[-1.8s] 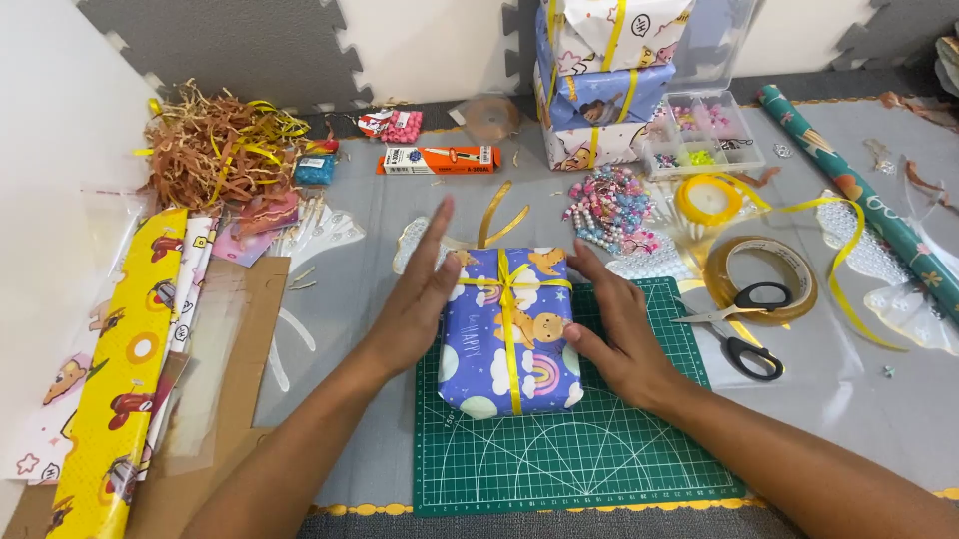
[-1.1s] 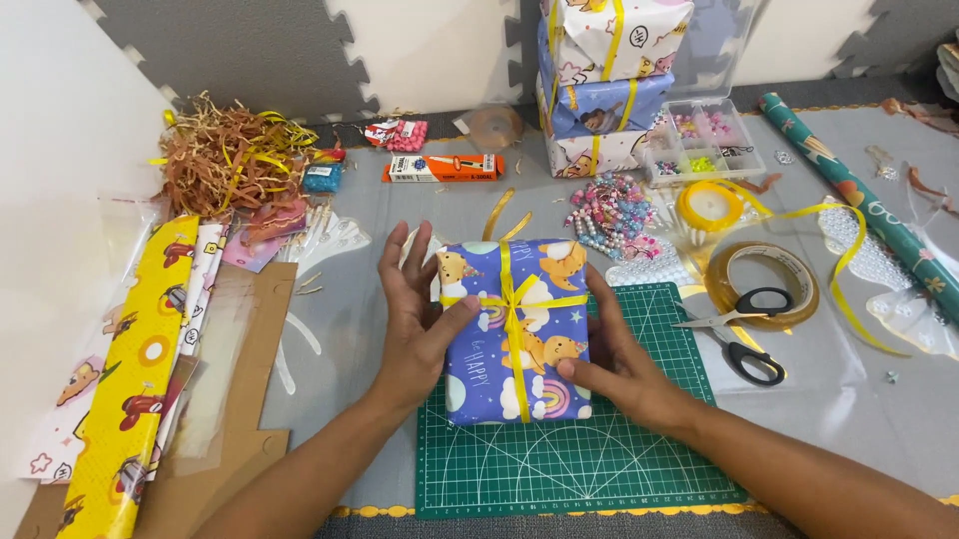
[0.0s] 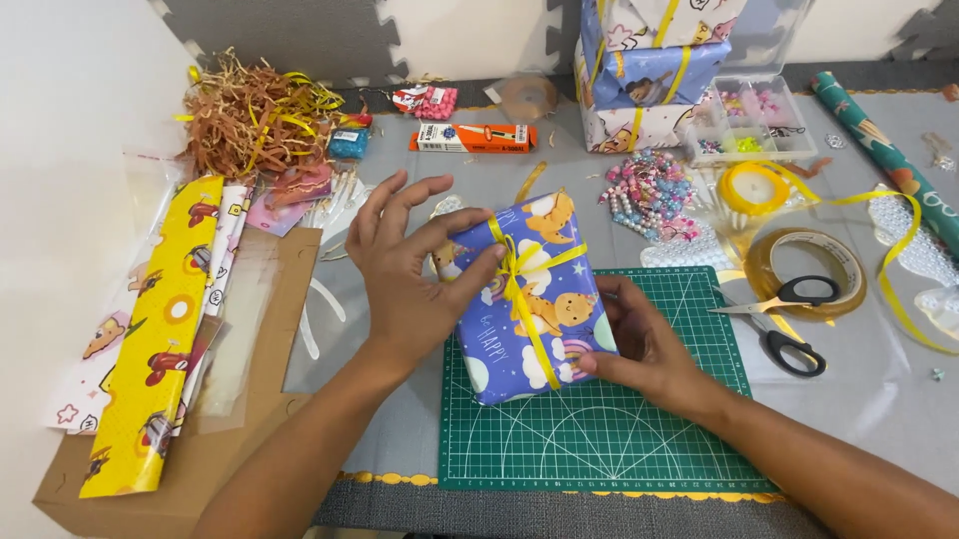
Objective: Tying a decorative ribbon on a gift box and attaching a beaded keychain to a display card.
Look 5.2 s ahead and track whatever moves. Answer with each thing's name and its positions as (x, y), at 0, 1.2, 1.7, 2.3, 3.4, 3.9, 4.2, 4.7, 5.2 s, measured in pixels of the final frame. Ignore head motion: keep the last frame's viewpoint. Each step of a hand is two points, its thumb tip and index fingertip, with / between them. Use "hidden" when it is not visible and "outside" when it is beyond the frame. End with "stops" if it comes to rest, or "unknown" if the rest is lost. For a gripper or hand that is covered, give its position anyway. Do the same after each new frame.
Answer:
blue gift box with yellow ribbon: (524, 299) (575, 234) (577, 230) (598, 206) (544, 255) (556, 242) (550, 248) (552, 238) (561, 232)
left hand: (498, 248)/(486, 220) (522, 165)/(482, 121) (558, 225)/(539, 190) (553, 289)/(477, 183) (475, 247)/(478, 210) (494, 246)/(485, 206) (493, 248)/(474, 201) (511, 252)/(485, 205) (549, 299)/(557, 249)
right hand: (572, 367)/(568, 284) (600, 305)/(610, 243) (592, 309)/(669, 201) (605, 283)/(660, 209) (583, 346)/(607, 229) (588, 331)/(607, 232) (584, 336)/(604, 233) (580, 329)/(603, 233) (584, 319)/(603, 231)

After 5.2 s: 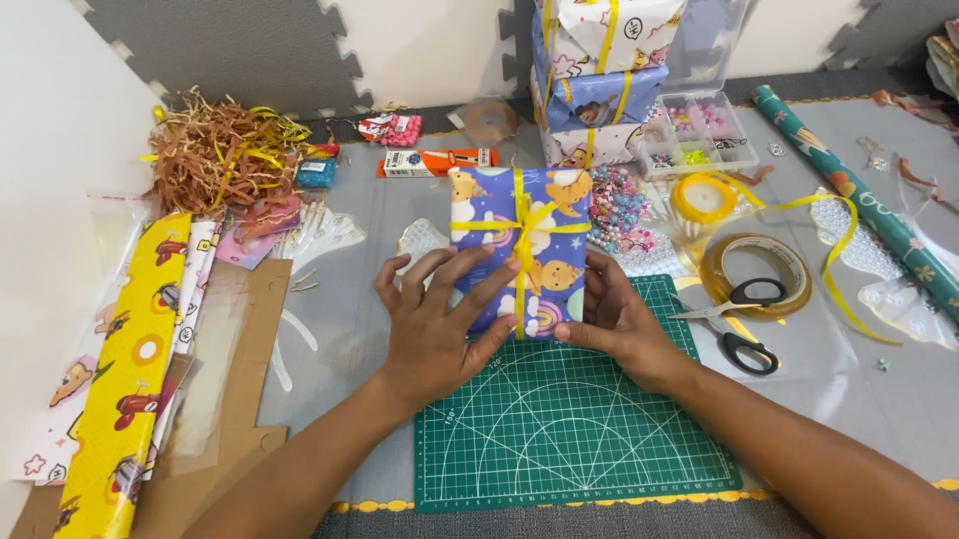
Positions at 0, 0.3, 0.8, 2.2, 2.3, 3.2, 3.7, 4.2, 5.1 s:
blue gift box with yellow ribbon: (520, 252) (536, 233) (529, 243) (477, 216) (470, 215) (479, 216) (480, 224) (495, 223) (489, 188)
left hand: (511, 318)/(515, 269) (532, 360)/(550, 327) (532, 345)/(412, 242) (473, 274)/(415, 239) (466, 268)/(417, 241) (455, 231)/(424, 221) (430, 206)/(406, 205) (428, 225)/(398, 206) (459, 235)/(440, 198)
right hand: (547, 335)/(562, 248) (564, 311)/(572, 246) (554, 332)/(568, 246) (554, 325)/(569, 256) (558, 318)/(570, 256) (579, 289)/(583, 240) (576, 295)/(585, 237) (573, 316)/(574, 250) (574, 315)/(558, 260)

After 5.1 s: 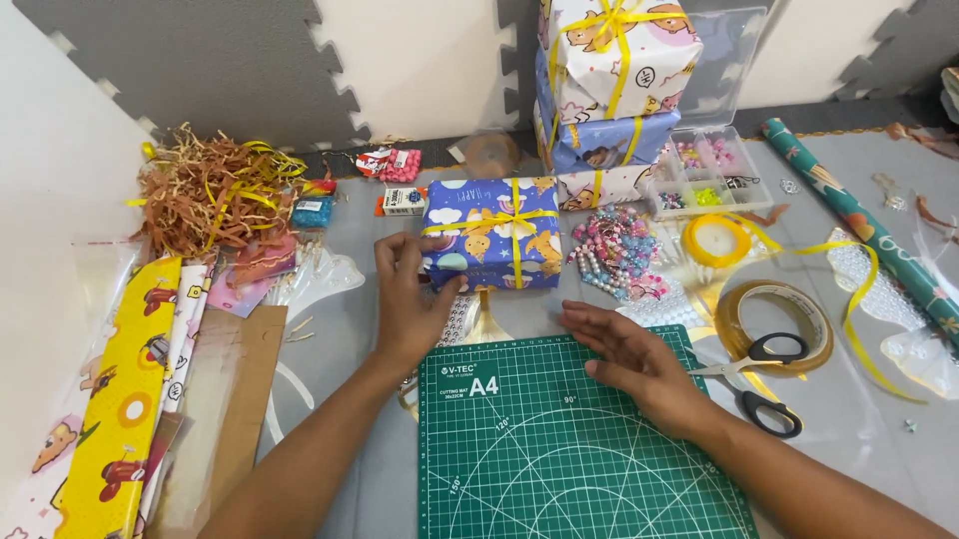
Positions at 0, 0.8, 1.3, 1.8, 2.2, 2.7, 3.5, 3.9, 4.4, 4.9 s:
left hand: (462, 281)/(442, 245) (466, 270)/(437, 236) (475, 272)/(444, 236) (472, 273)/(447, 236) (474, 272)/(448, 233) (472, 276)/(446, 233) (405, 248)/(395, 229) (413, 258)/(407, 238) (409, 267)/(398, 250) (419, 282)/(420, 277)
right hand: (585, 372)/(567, 312) (572, 387)/(550, 355) (573, 392)/(553, 375) (568, 401)/(550, 378) (567, 402)/(550, 379) (568, 397)/(550, 376) (564, 403)/(542, 380) (555, 327)/(578, 255) (551, 292)/(544, 240) (552, 287)/(543, 239)

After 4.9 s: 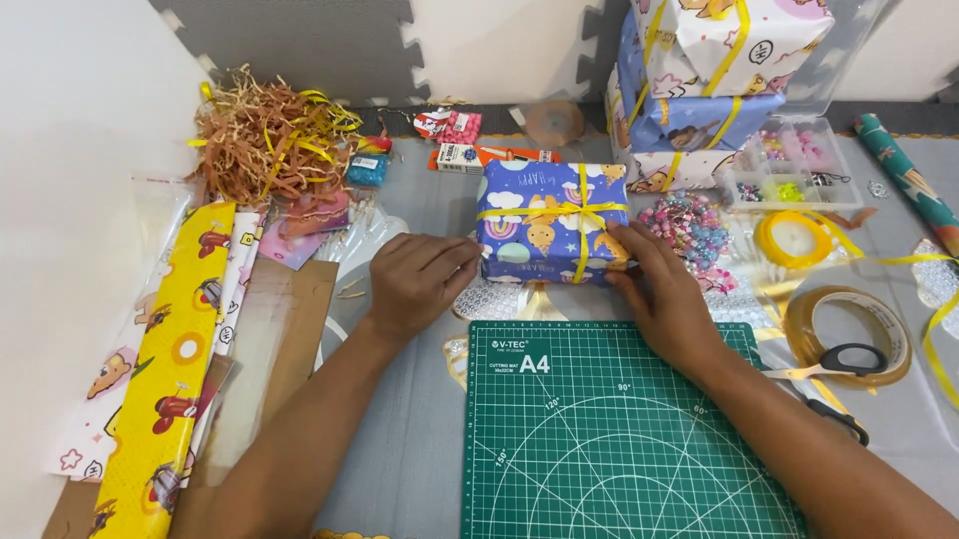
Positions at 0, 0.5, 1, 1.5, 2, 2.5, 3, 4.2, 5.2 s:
blue gift box with yellow ribbon: (553, 222) (550, 218) (555, 221) (559, 219) (558, 192) stops
left hand: (476, 256)/(479, 250) (472, 253)/(474, 246) (484, 253)/(480, 212) (569, 229)/(550, 168) (590, 241)/(578, 140) (559, 201)/(538, 138) (342, 189)/(304, 140) (249, 183)/(277, 179) (289, 213)/(285, 207)
right hand: (614, 274)/(611, 223) (613, 272)/(610, 224) (614, 275)/(614, 227) (614, 275)/(622, 227) (606, 291)/(611, 226) (608, 294)/(614, 226) stops

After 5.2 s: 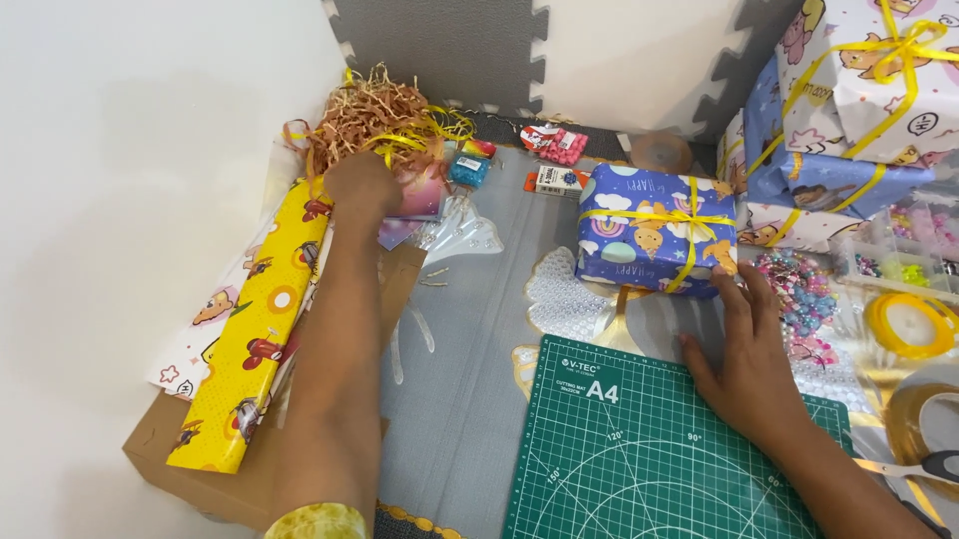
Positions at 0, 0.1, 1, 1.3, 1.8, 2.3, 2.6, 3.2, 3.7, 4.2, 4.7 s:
pink keychain display card: (417, 195) (414, 191) (411, 183) (401, 180) (378, 190) (339, 220) (383, 156) (353, 46) (512, 72) (698, 296) (686, 342)
left hand: (385, 194)/(382, 187) (383, 197)/(381, 180) (416, 218)/(378, 157) (379, 182)/(350, 130) (355, 179)/(288, 79) (298, 192)/(306, 181) (305, 174)/(322, 172) (324, 95)/(284, 35) (472, 128)/(448, 57) (655, 335)/(655, 303) (646, 367)/(652, 350)
right hand: (684, 341)/(712, 275) (686, 341)/(714, 276) (684, 342)/(713, 275) (683, 341)/(712, 275) (682, 339)/(710, 273) (682, 338)/(712, 272) (682, 338)/(710, 273) (680, 339)/(711, 272) (679, 337)/(710, 273) (671, 337)/(710, 271) (724, 335)/(713, 304)

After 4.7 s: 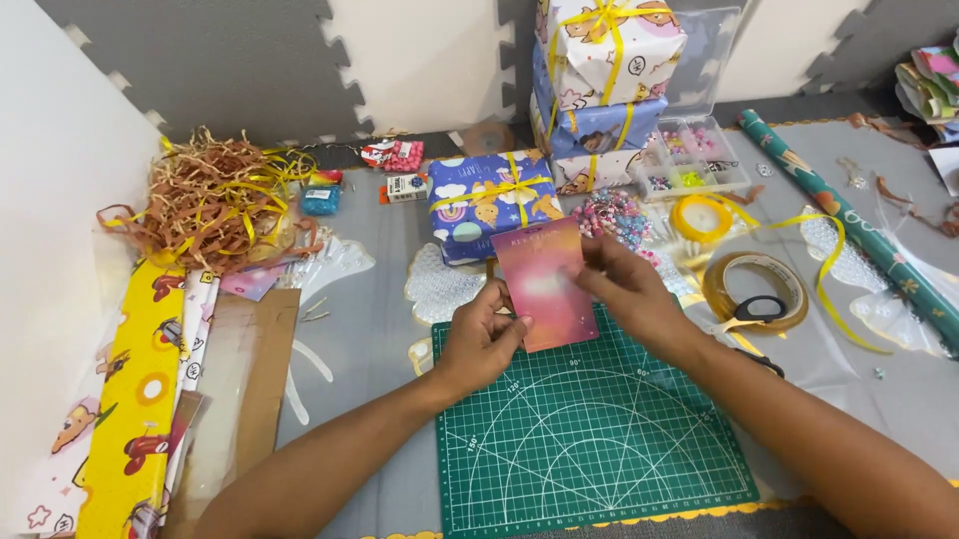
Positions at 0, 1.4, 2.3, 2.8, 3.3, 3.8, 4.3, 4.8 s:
pink keychain display card: (545, 286) (555, 365) (558, 366) (564, 368) (568, 372) (554, 366) (545, 356) (540, 364)
left hand: (527, 320)/(527, 304) (537, 331)/(543, 326) (540, 331)/(549, 327) (548, 332)/(553, 326) (547, 335)/(555, 329) (541, 336)/(549, 326) (540, 317)/(539, 313) (531, 324)/(530, 321)
right hand: (572, 271)/(560, 249) (565, 304)/(557, 325) (558, 323)/(554, 333) (560, 323)/(559, 332) (564, 332)/(558, 329) (557, 329)/(561, 339) stops

